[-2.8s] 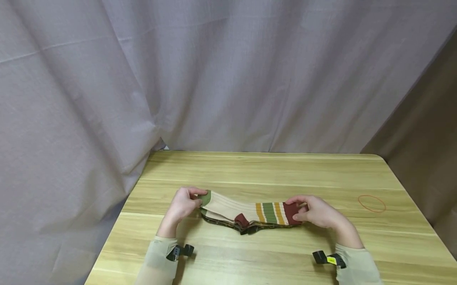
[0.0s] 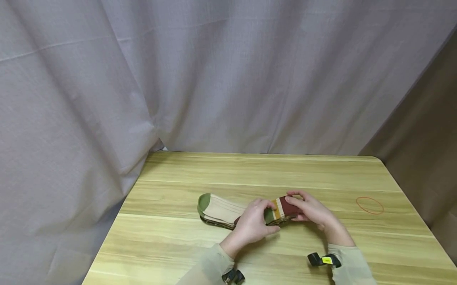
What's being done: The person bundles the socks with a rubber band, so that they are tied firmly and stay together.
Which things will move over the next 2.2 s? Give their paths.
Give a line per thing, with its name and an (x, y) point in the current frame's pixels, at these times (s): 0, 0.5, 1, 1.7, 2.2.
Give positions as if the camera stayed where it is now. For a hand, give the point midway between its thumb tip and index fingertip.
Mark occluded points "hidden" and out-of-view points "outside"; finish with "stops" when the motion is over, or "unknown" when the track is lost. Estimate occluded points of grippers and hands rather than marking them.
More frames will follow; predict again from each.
left hand: (284, 218) (279, 215) (279, 213) stops
right hand: (294, 195) (293, 193) (298, 194) (364, 198) (369, 204)

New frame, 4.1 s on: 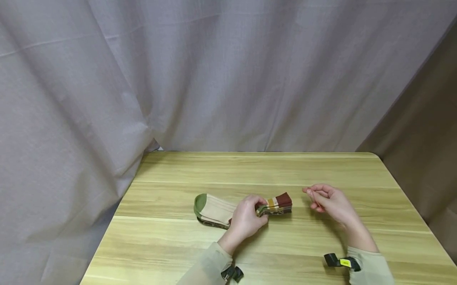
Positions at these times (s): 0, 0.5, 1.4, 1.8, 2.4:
red rubber band: (313, 197) (298, 197) (286, 203) (276, 209) (270, 213)
right hand: (314, 191) (301, 194) (288, 200) (280, 206) (276, 210)

